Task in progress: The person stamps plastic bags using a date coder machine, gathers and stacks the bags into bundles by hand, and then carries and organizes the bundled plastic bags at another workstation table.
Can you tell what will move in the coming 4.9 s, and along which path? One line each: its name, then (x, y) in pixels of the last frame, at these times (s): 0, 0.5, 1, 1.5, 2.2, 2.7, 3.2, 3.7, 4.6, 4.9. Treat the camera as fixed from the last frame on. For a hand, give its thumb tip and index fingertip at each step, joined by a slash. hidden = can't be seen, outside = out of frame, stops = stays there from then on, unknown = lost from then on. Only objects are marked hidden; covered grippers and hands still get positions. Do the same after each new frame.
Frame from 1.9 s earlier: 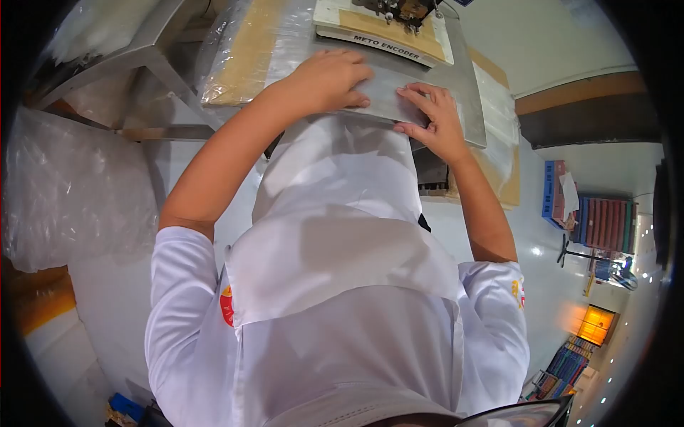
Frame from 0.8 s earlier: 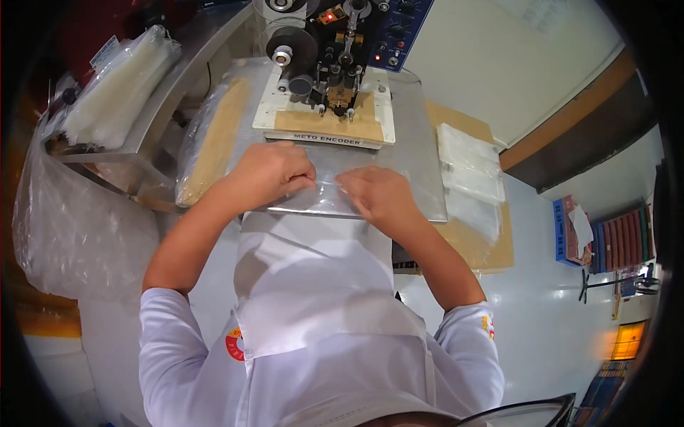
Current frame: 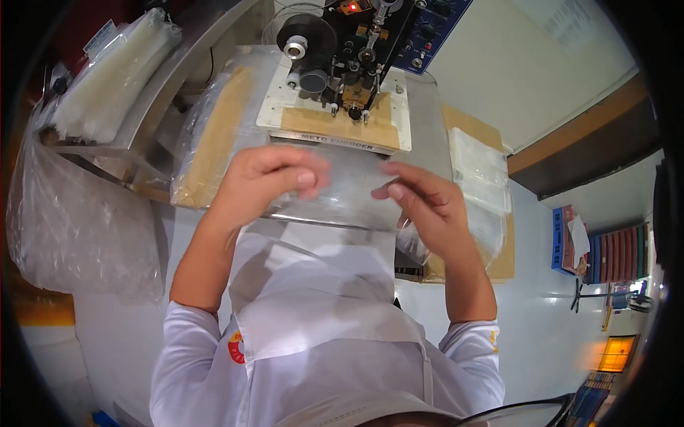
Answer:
clear plastic bag: (353, 197) (334, 215) (347, 147) (359, 128) (362, 130) (474, 214) (478, 210) hidden hidden hidden
clear plastic bag: hidden hidden hidden hidden hidden (373, 200) (373, 200) (338, 199) (339, 244) (333, 233)
left hand: (313, 171)/(312, 176) (302, 192)/(291, 200) (295, 147)/(306, 128) (339, 153)/(341, 136) (336, 145)/(343, 123) (309, 226)/(325, 189) (315, 213)/(329, 193) (300, 201)/(304, 183) (314, 210)/(318, 199) (298, 211)/(298, 210)
right hand: (390, 191)/(379, 170) (370, 233)/(366, 219) (411, 167)/(393, 147) (406, 149)/(394, 130) (402, 141)/(390, 122) (491, 221)/(490, 208) (487, 205)/(502, 192) (377, 216)/(367, 211) (355, 240)/(343, 230) (346, 237)/(341, 237)

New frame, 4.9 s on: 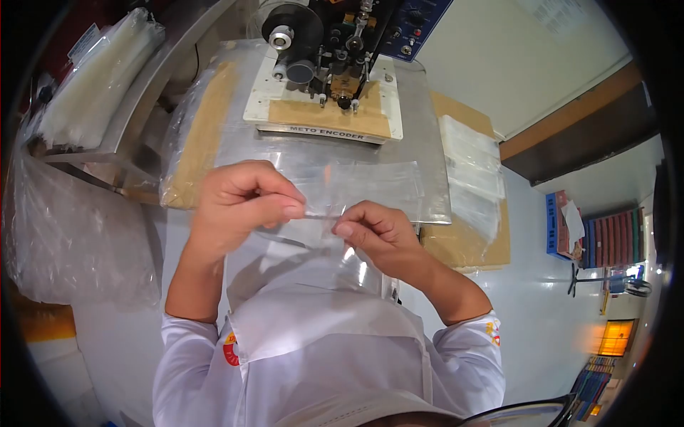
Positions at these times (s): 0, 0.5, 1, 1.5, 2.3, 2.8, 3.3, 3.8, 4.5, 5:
clear plastic bag: (326, 226) (326, 224) (344, 140) (356, 120) (443, 160) (479, 195) hidden hidden hidden hidden
clear plastic bag: hidden hidden hidden hidden (348, 192) (333, 182) (372, 199) (349, 248) (350, 136) (352, 119)
left hand: (289, 205)/(289, 204) (287, 202)/(295, 174) (295, 155)/(309, 140) (327, 135)/(331, 117) (284, 214)/(299, 191) (260, 164)/(268, 155) (314, 190)/(336, 185) (359, 289)/(338, 274) (318, 155)/(326, 137) (328, 135)/(332, 115)
right hand: (340, 230)/(334, 230) (356, 226)/(349, 225) (403, 149)/(379, 127) (405, 128)/(383, 107) (448, 137)/(434, 120) (496, 192)/(492, 174) (486, 207)/(514, 174) (347, 243)/(346, 235) (388, 141)/(373, 119) (392, 123)/(375, 102)

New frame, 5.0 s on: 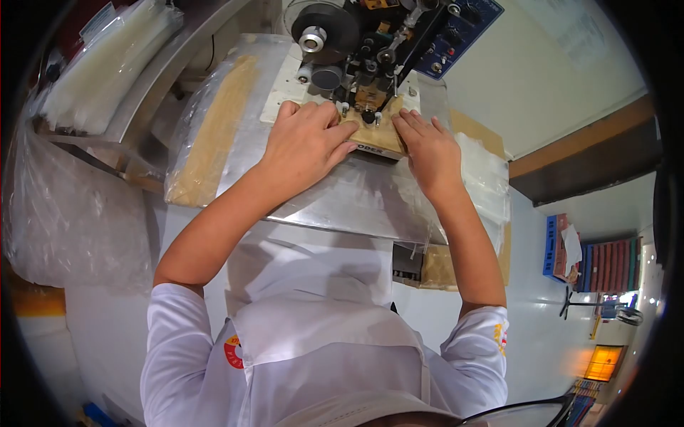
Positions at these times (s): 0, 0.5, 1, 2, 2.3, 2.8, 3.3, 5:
clear plastic bag: (372, 131) (485, 157) (484, 216) hidden hidden hidden hidden hidden
clear plastic bag: hidden (381, 210) (381, 210) (368, 221) (368, 154) (373, 135) (400, 140) hidden
left hand: (349, 147)/(355, 127) (319, 234)/(340, 200) (293, 229)/(321, 207) (300, 189)/(314, 182) (322, 146)/(339, 132) (348, 152)/(355, 130) (346, 180)/(358, 142) unknown
right hand: (412, 140)/(398, 116) (490, 167)/(482, 148) (482, 199)/(503, 185) (402, 234)/(400, 219) (412, 170)/(404, 151) (411, 145)/(398, 128) (419, 143)/(407, 125) unknown

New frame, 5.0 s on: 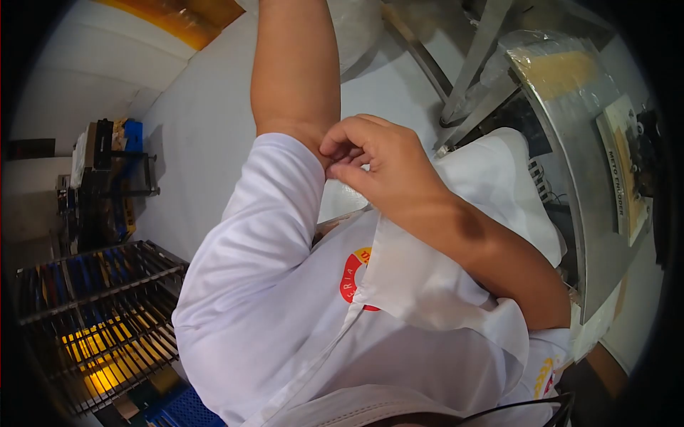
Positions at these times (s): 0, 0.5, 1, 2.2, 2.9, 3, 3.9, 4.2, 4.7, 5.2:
clear plastic bag: hidden hidden hidden (627, 217) (630, 204) (630, 203) (571, 336) hidden hidden hidden
loose stack of clear plastic bags: (580, 344) (580, 344) (580, 344) (580, 344) (580, 344) (580, 344) (580, 344) (580, 344) (571, 338) (571, 333)

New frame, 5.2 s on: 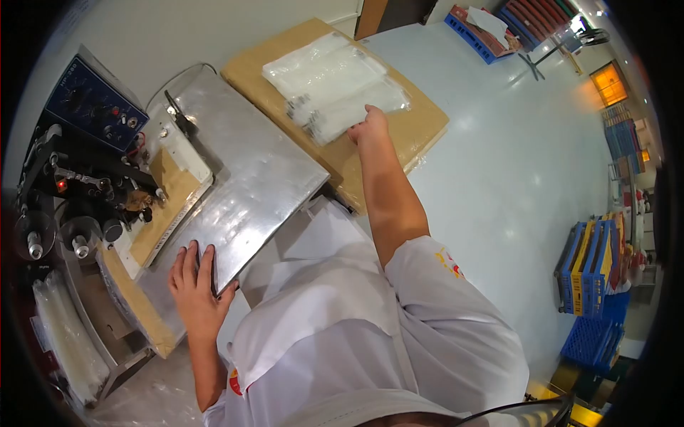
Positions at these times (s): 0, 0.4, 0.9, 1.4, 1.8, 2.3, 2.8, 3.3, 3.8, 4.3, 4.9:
loose stack of clear plastic bags: (355, 112) (352, 105) (382, 122) (386, 119) (386, 119) (388, 118) (388, 119) (388, 118) (389, 117) (399, 118) (391, 122)
stack of clear plastic bags: (337, 88) (337, 88) (337, 88) (341, 89) (342, 98) (345, 99) (343, 96) (339, 92) (362, 56) (373, 119) hidden
bundle of clear plastic bags: (321, 70) (321, 70) (321, 70) (321, 70) (321, 70) (321, 70) (321, 70) (321, 70) (321, 70) (321, 70) (325, 92)
left hand: (233, 283)/(208, 249) (235, 284)/(206, 248) (344, 101)/(338, 74) (333, 114)/(326, 84) (341, 118)/(329, 84) (339, 119)/(333, 87) (338, 112)/(332, 80) (357, 100)/(340, 78) (391, 69)/(385, 53) (381, 141)/(363, 97) (314, 105)/(325, 74)
right hand: (364, 102)/(356, 105) (349, 104)/(359, 110) (379, 122)/(385, 116) (378, 123)/(388, 122) (379, 123)/(388, 123) (380, 122)/(389, 125) (380, 123)/(391, 123) (379, 123)/(388, 121) (382, 121)/(391, 121) (403, 111)/(389, 108) (390, 115)/(387, 116)

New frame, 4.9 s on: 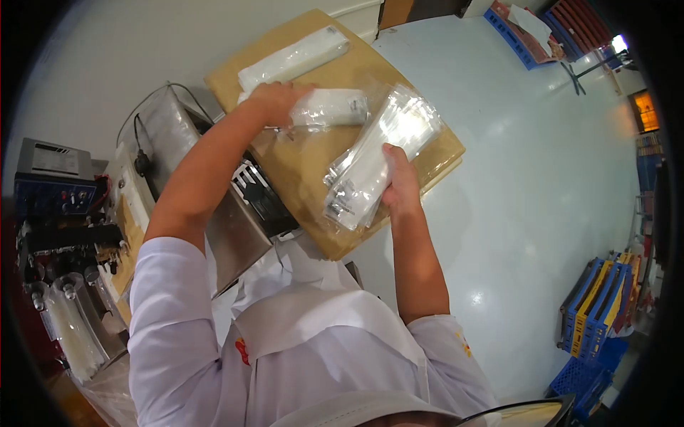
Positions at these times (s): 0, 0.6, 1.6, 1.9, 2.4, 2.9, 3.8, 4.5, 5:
loose stack of clear plastic bags: (379, 158) (376, 156) (386, 158) (375, 153) (376, 156) (386, 140) (120, 340) (152, 300) (154, 297)
bundle of clear plastic bags: (310, 108) (297, 81) stops
clear plastic bag: (310, 132) (351, 101) (372, 144) hidden hidden hidden hidden hidden hidden
left hand: (292, 126)/(310, 85) (338, 121)/(331, 107) (385, 164)/(381, 136) (347, 127)/(328, 108) (328, 117)/(321, 114) (387, 166)/(382, 156) (107, 367)/(101, 339) (151, 318)/(131, 288) (155, 317)/(139, 286)
right hand: (383, 145)/(384, 141) (384, 143)/(383, 141) (425, 137)/(390, 129) (382, 138)/(381, 135) (379, 140)/(391, 133) (392, 133)/(374, 132) (143, 332)/(108, 321) (171, 295)/(140, 280) (167, 294)/(134, 274)

